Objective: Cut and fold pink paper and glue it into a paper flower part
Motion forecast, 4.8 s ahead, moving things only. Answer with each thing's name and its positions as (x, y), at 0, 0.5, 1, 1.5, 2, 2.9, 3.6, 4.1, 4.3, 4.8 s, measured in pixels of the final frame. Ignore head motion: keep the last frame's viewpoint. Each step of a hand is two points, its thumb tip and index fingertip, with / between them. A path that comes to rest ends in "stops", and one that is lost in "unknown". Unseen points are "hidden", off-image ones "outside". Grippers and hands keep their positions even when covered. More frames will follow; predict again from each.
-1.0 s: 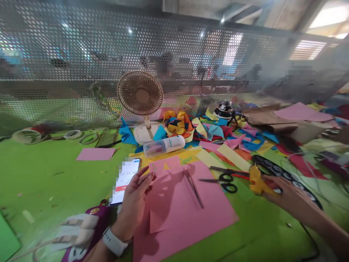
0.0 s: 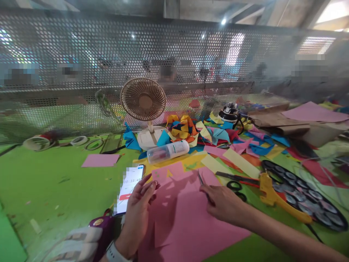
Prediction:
metal tweezers: (205, 187) (205, 182) (207, 171) (206, 165) (206, 166) (208, 164) stops
right hand: (213, 204)/(202, 195) (218, 200)/(201, 185) (201, 170)/(201, 175) (200, 165)/(198, 164) (199, 166)/(196, 166) (200, 164)/(200, 166) (202, 163)/(202, 164) (201, 167)/(200, 167) (201, 167)/(200, 166) (202, 165)/(201, 165)

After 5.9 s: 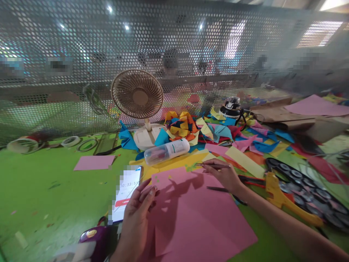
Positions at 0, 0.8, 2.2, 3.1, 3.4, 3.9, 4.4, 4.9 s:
metal tweezers: (213, 166) (210, 169) (212, 165) (214, 168) (213, 171) (212, 171) (212, 175) (215, 173)
right hand: (205, 165)/(203, 165) (203, 170)/(201, 168) (203, 167)/(203, 167) (204, 169)/(204, 168) (203, 173)/(203, 172) (205, 173)/(203, 172) (205, 178)/(199, 175) (206, 174)/(203, 172)

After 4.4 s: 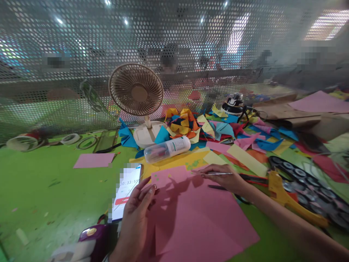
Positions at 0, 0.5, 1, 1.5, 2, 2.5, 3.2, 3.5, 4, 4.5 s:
metal tweezers: (213, 173) (216, 171) (214, 229) (213, 239) (212, 242) (212, 244) (210, 203) (208, 196) (210, 203) (210, 204)
tiny paper flower: (155, 187) (155, 188) (164, 194) (169, 200) (172, 203) (173, 204) (178, 207) (183, 210) stops
tiny green paper leaf: hidden hidden (176, 194) (176, 203) (176, 208) (174, 208) (180, 209) (184, 209) (185, 204) (184, 203)
left hand: (155, 189)/(149, 179) (155, 189)/(149, 179) (162, 194)/(158, 183) (170, 200)/(167, 185) (172, 202)/(170, 185) (172, 204)/(171, 185) (177, 205)/(173, 188) (181, 210)/(175, 189) (183, 213)/(176, 191) (183, 213)/(175, 190)
right hand: (206, 176)/(200, 174) (208, 172)/(204, 171) (211, 227)/(199, 224) (213, 245)/(198, 234) (211, 248)/(197, 242) (210, 244)/(197, 241) (196, 209)/(191, 199) (196, 204)/(191, 195) (197, 207)/(192, 201) (197, 207)/(191, 201)

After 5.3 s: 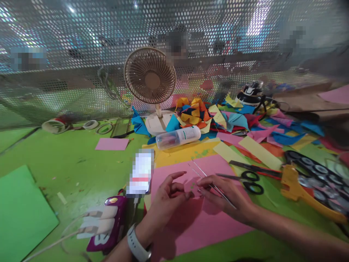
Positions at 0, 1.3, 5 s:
metal tweezers: (215, 186) (220, 177) hidden
tiny paper flower: (195, 191) (186, 186) (178, 182)
tiny green paper leaf: (193, 186) (186, 181) hidden
left hand: (192, 193)/(185, 174) (187, 187)/(178, 170) (179, 183)/(180, 180)
right hand: (203, 192)/(197, 186) (208, 179)/(204, 170) unknown

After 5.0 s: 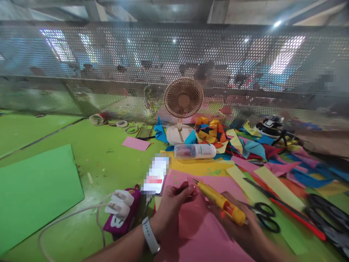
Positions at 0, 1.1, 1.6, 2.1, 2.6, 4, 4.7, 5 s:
yellow hot glue gun: hidden (222, 204) (223, 205) (222, 205) (231, 203) (335, 236) stops
metal tweezers: hidden hidden hidden hidden (220, 215) (216, 205) (241, 195) (244, 204)
tiny paper flower: (194, 187) (195, 188) (195, 188) (195, 188) (193, 189) (190, 181) stops
left hand: (195, 188)/(195, 187) (198, 191)/(197, 188) (198, 191)/(197, 187) (198, 191)/(197, 187) (196, 190)/(194, 187) (192, 182)/(191, 182) stops

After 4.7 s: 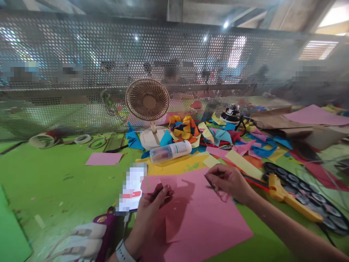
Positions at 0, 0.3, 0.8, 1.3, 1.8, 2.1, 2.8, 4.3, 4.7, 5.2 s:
metal tweezers: (214, 187) (219, 194) (206, 188) (210, 181) (211, 161) (209, 163) stops
tiny paper flower: (167, 188) (169, 188) (168, 188) (168, 188) (173, 191) stops
left hand: (168, 188)/(167, 188) (169, 188)/(168, 188) (168, 188)/(167, 188) (169, 188)/(168, 187) (175, 190)/(174, 191) stops
right hand: (207, 176)/(209, 179) (207, 179)/(207, 181) (210, 167)/(207, 162) (204, 180)/(205, 187) (205, 158)/(204, 161) (204, 159)/(204, 163) stops

